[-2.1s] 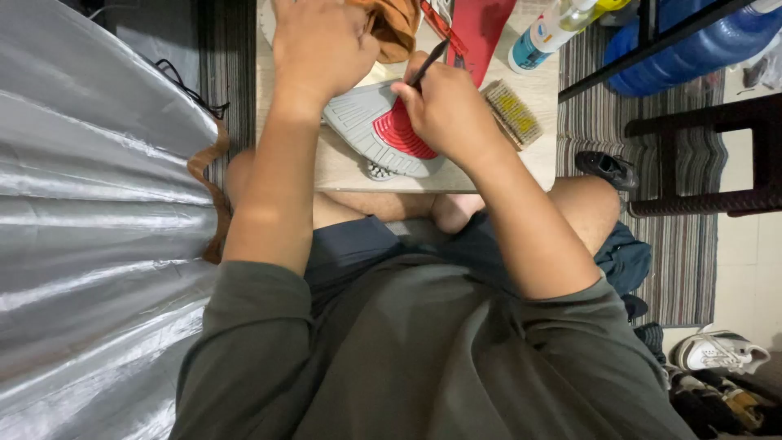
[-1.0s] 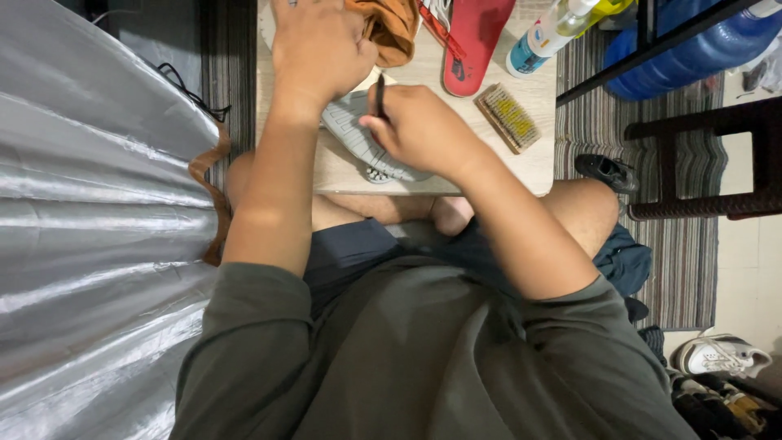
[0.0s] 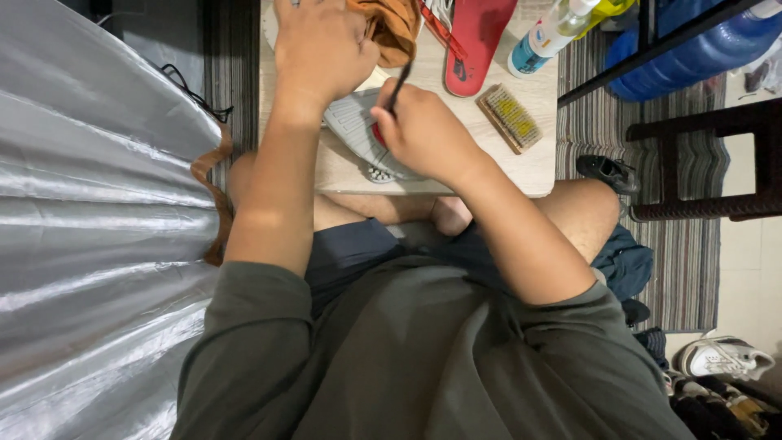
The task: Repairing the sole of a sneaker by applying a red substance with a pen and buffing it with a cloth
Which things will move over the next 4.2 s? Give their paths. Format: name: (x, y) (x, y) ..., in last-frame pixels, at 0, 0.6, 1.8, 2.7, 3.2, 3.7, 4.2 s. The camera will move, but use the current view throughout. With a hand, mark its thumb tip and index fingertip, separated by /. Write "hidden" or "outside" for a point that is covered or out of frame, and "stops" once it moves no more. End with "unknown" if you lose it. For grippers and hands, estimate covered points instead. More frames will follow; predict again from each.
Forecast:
black pen: (398, 88) (447, 87) (376, 127) (383, 112) (398, 95) (414, 77) (422, 76)
right hand: (376, 111)/(380, 113) (408, 98)/(415, 102) (366, 123)/(381, 126) (367, 127)/(383, 124) (368, 117)/(384, 115) (392, 89)/(405, 90) (392, 85)/(409, 88)

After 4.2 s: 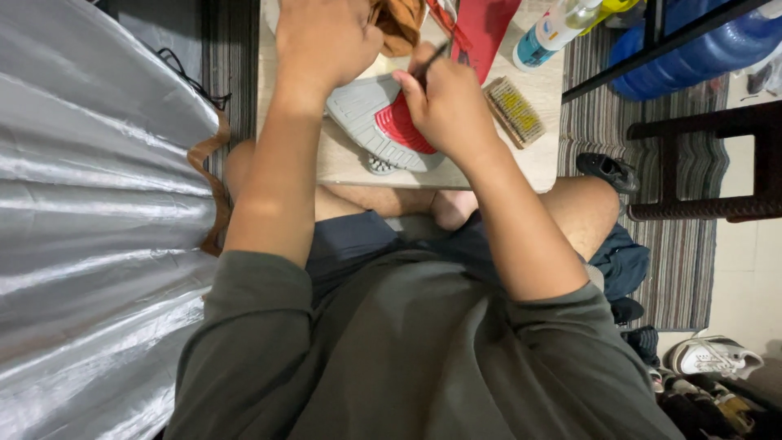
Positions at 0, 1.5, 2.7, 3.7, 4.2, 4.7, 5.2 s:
black pen: (428, 65) (429, 76) (525, 95) (437, 104) stops
orange cloth: (397, 21) (397, 21) (397, 21) (377, 1) (477, 17) (526, 247) (500, 222)
left hand: (369, 28)/(359, 22) (366, 27)/(355, 25) (365, 29)/(353, 30) (371, 41)/(358, 36) (379, 32)/(355, 12) (521, 196)/(516, 193) (502, 221)/(503, 190)
right hand: (397, 73)/(414, 76) (396, 78)/(419, 87) (498, 104)/(511, 110) (408, 40)/(410, 41) outside (539, 186)/(550, 187) (548, 174)/(543, 173)

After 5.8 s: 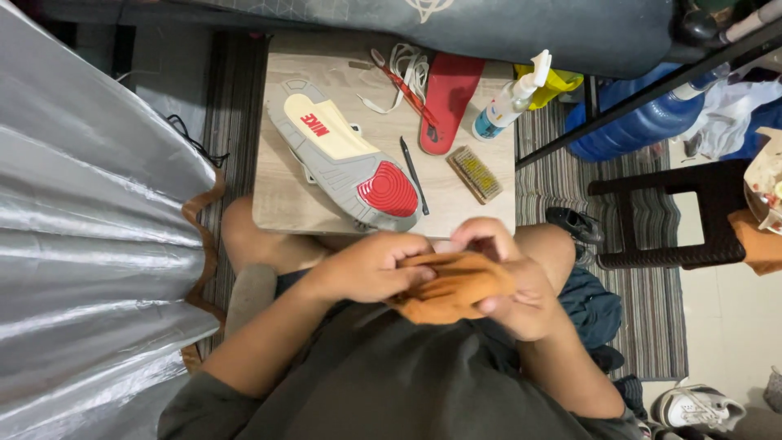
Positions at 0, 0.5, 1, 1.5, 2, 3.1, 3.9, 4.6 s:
orange cloth: (452, 287) (471, 274) (456, 239) (449, 218) (417, 185) (377, 193) (374, 193) (390, 177)
left hand: (432, 274)/(429, 272) (425, 280)/(428, 267) (377, 270)/(379, 264) (331, 277)/(336, 270) (354, 136)/(362, 128) (368, 130)/(355, 134) stops
right hand: (486, 308)/(465, 306) (514, 259)/(492, 249) (487, 231)/(478, 228) (453, 210)/(448, 208) (408, 198)/(422, 202) (378, 209)/(392, 215) (368, 209)/(374, 205) (383, 193)/(390, 186)

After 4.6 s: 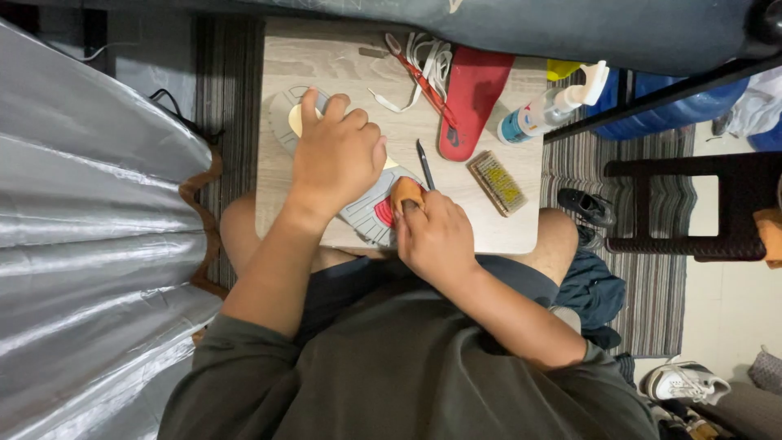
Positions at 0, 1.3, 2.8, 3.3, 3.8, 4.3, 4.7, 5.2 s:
orange cloth: (408, 197) (410, 184) (430, 233) (429, 233) (396, 193) (387, 201) (388, 197) (396, 196)
right hand: (400, 213)/(407, 204) (397, 190)/(409, 195) (396, 201)/(412, 198) (397, 196)/(415, 195) (385, 206)/(394, 207) (378, 213)/(388, 213) (379, 208)/(389, 210) (385, 204)/(400, 208)

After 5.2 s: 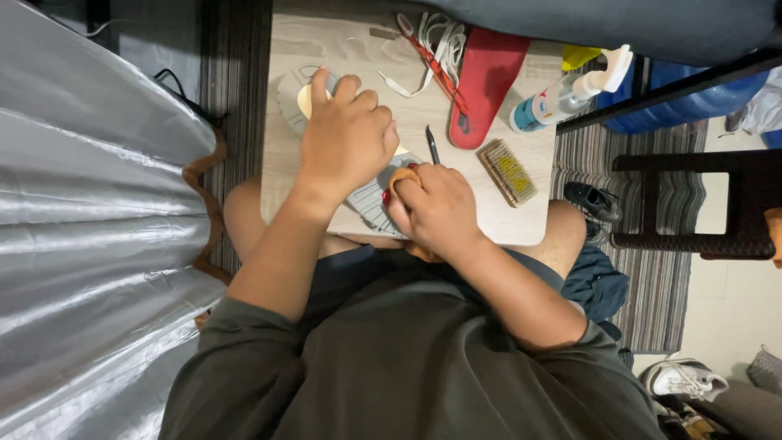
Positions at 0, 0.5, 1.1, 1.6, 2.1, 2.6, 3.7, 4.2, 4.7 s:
orange cloth: (406, 183) (423, 201) (393, 209) (393, 210) (436, 222) (479, 256) (461, 234) (428, 224) (409, 210)
left hand: (390, 125)/(379, 126) (393, 127)/(381, 125) (391, 126)/(379, 126) (392, 128)/(380, 126) (433, 179)/(452, 165) (458, 260)/(449, 245) (447, 264)/(455, 245) (388, 144)/(387, 140) (390, 139)/(384, 143)
right hand: (394, 191)/(409, 195) (417, 206)/(414, 211) (387, 227)/(395, 224) (387, 226)/(396, 226) (444, 205)/(443, 217) (501, 255)/(510, 253) (476, 212)/(469, 204) (429, 192)/(427, 195) (398, 201)/(397, 191)

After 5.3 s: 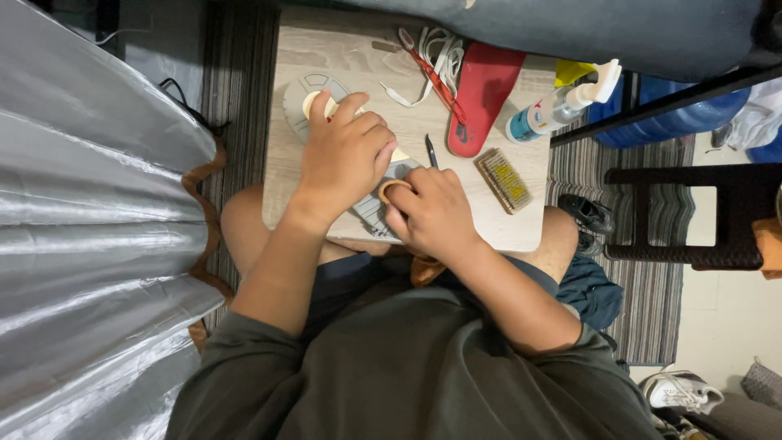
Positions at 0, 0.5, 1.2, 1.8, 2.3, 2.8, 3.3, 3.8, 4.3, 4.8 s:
orange cloth: (398, 199) (385, 200) (406, 187) (428, 267) (431, 266) (433, 271) (428, 259) (426, 261) (381, 192) (394, 185)
left hand: (392, 144)/(385, 147) (393, 142)/(384, 146) (394, 142)/(385, 147) (394, 143)/(385, 145) (395, 142)/(384, 146) (400, 128)/(372, 124) (402, 122)/(376, 114) stops
right hand: (386, 201)/(394, 199) (377, 208)/(381, 205) (397, 192)/(408, 188) (389, 194)/(388, 184) (393, 192)/(386, 184) (395, 197)/(379, 186) (401, 188)/(385, 181) (410, 197)/(398, 191) (391, 211)/(372, 198) (398, 204)/(387, 191)

